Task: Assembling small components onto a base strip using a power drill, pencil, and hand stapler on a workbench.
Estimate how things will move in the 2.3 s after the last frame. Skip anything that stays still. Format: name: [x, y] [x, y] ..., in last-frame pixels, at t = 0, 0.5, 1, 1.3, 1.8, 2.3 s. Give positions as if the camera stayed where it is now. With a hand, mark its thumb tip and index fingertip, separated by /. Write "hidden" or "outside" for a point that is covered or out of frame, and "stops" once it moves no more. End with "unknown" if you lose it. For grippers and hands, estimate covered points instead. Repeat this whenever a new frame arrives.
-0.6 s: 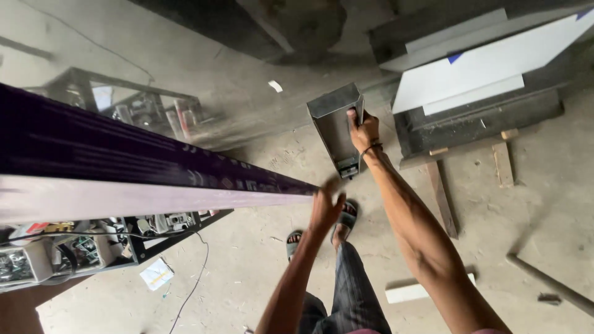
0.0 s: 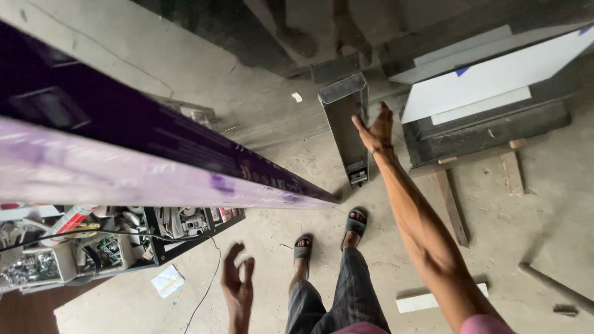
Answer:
long purple film-wrapped aluminium profile: [176, 158] [197, 183] outside outside outside outside
left hand: [251, 263]/[240, 247] [270, 204]/[264, 170] outside/[331, 321] outside outside outside
right hand: [356, 117]/[376, 107] [229, 236]/[292, 174] outside outside outside outside

